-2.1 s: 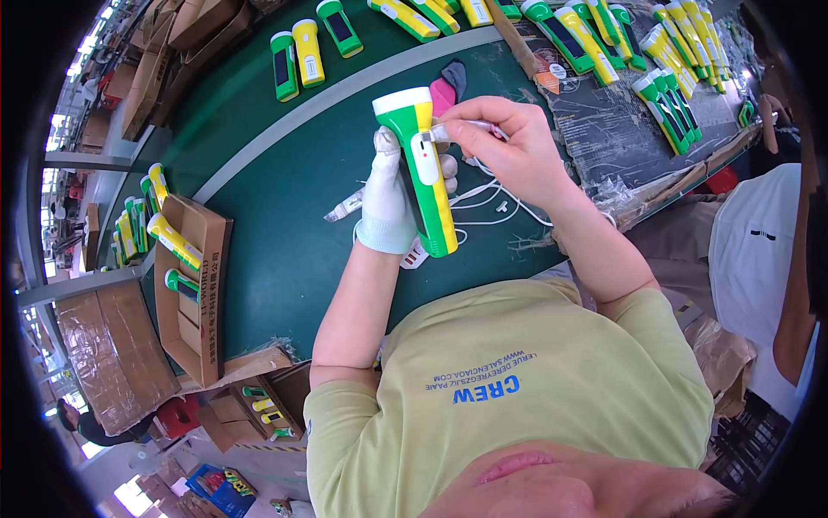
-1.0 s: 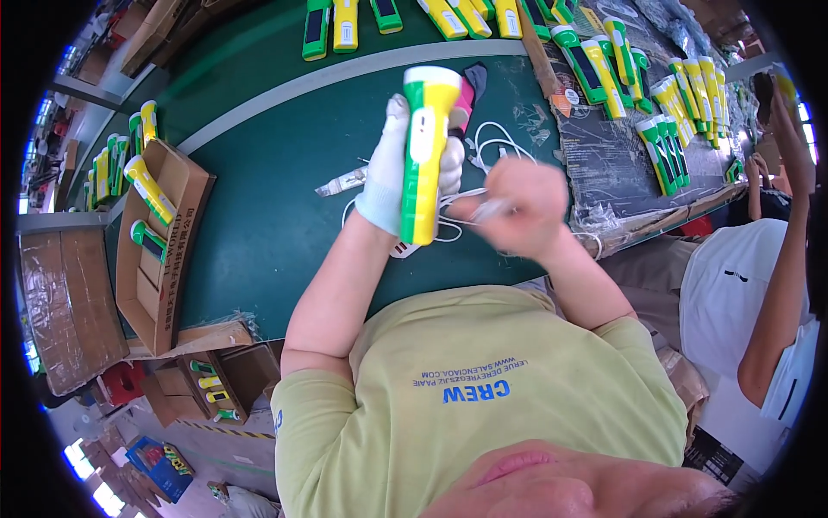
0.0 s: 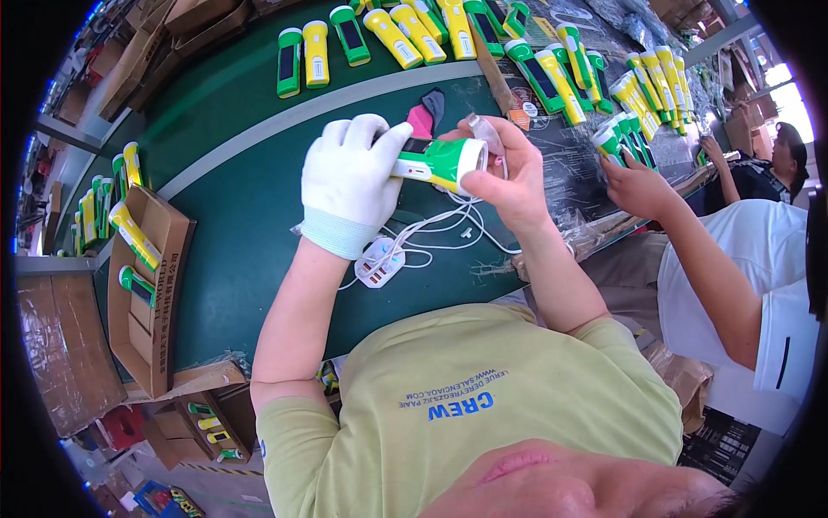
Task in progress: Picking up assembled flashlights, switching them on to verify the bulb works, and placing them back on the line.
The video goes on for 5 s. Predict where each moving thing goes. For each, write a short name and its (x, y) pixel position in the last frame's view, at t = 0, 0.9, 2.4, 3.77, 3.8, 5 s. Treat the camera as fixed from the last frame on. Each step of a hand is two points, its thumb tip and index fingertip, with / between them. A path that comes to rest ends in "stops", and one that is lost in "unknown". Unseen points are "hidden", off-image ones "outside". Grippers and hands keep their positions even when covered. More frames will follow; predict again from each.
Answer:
green and yellow flashlight: (420, 164) (425, 178) (583, 62) stops
green and yellow flashlight: (288, 62) (288, 62) (419, 131) (369, 163) (370, 164) (400, 157)
white charging cable: (476, 207) (489, 231) (480, 187) (483, 217) (473, 224) (504, 246)
left hand: (389, 172)/(405, 127) (455, 197)/(442, 153) (369, 163)/(387, 112) (349, 134)/(373, 139) (353, 136)/(376, 140) (396, 132)/(414, 135)
right hand: (468, 167)/(466, 118) (450, 195)/(441, 151) (475, 105)/(457, 107) (448, 181)/(443, 172) (433, 192)/(428, 182) (418, 244)/(406, 240)

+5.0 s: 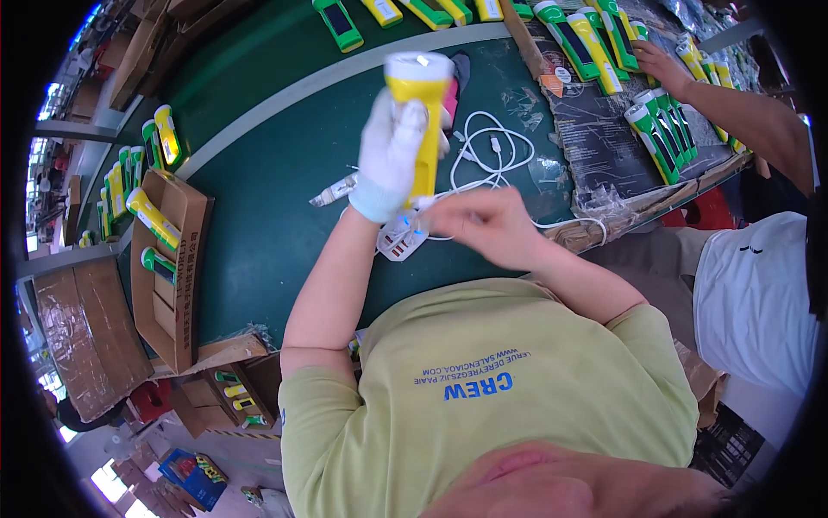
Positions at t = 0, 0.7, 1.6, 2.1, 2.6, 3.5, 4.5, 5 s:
green and yellow flashlight: (419, 127) (429, 167) (602, 56) (586, 35) (606, 33) (620, 50) stops
green and yellow flashlight: (339, 23) (339, 23) (339, 23) (339, 23) (327, 14) (462, 99) (396, 138) (401, 127)
white charging cable: (533, 224) (508, 153) (583, 204) (543, 134) (558, 124) (539, 154) (526, 129) (510, 199)
left hand: (413, 100)/(435, 102) (385, 117)/(438, 124) (412, 139)/(402, 93) (375, 59)/(358, 48) (334, 21)/(327, 21) (285, 128)/(280, 107) (383, 108)/(401, 112) (404, 102)/(416, 96)
right hand: (441, 219)/(428, 214) (466, 139)/(456, 134) (593, 107)/(573, 89) (576, 63)/(589, 54) (601, 60)/(611, 57) (515, 74)/(515, 70) (444, 170)/(434, 160) (443, 242)/(434, 238)

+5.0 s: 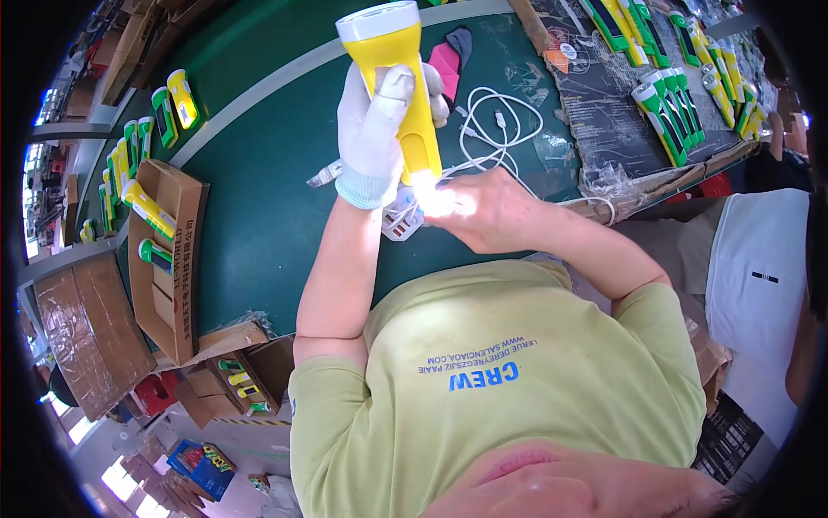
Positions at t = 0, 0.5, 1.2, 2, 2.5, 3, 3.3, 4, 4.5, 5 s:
green and yellow flashlight: (399, 97) (433, 105) (408, 123) (425, 164) (387, 113) (431, 105) (444, 131) (444, 136) outside (612, 46)
green and yellow flashlight: (182, 98) (182, 98) (182, 98) (182, 98) (182, 98) (182, 98) (182, 98) (182, 98) (182, 98) (192, 75)
white charging cable: (515, 175) (524, 114) (498, 134) (517, 170) (508, 161) (528, 126) (540, 200) (547, 201) (560, 99) (570, 98)
left hand: (401, 70)/(415, 66) (381, 83)/(442, 85) (407, 109)/(388, 84) (425, 89)/(431, 135) (347, 65)/(393, 64) (425, 111)/(450, 84) (430, 107)/(460, 103) (426, 108)/(455, 105) (282, 84)/(300, 74) (220, 81)/(196, 87)
right hand: (445, 219)/(435, 215) (460, 144)/(445, 142) (461, 113)/(454, 103) (470, 84)/(473, 88) (484, 91)/(473, 122) (446, 168)/(445, 130) (444, 182)/(432, 161) (447, 181)/(436, 165) (613, 38)/(631, 31) (618, 46)/(628, 52)

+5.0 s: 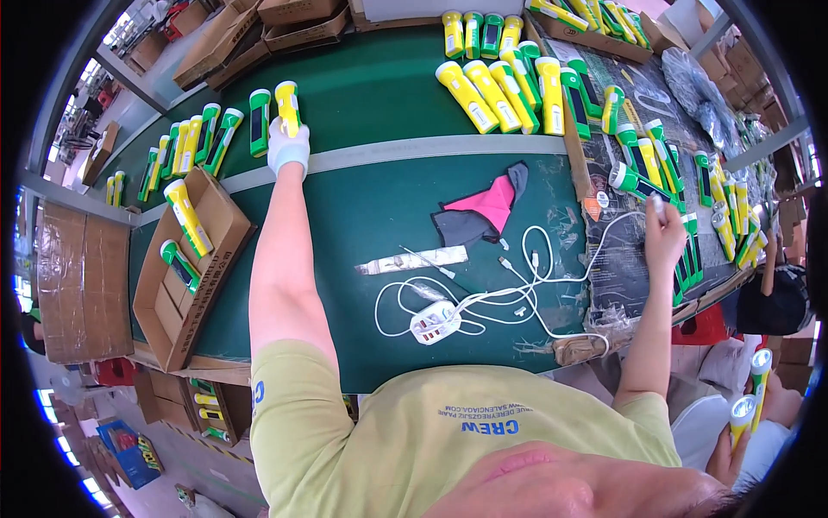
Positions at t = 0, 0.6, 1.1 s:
green and yellow flashlight: (288, 109) (520, 261) (470, 223)
white charging cable: (598, 243) (549, 284) (542, 285)
left hand: (304, 124)/(280, 117) (426, 197)/(449, 219) (446, 171)/(467, 182)
right hand: (649, 203)/(655, 208) (543, 233)/(533, 204) (567, 234)/(553, 223)

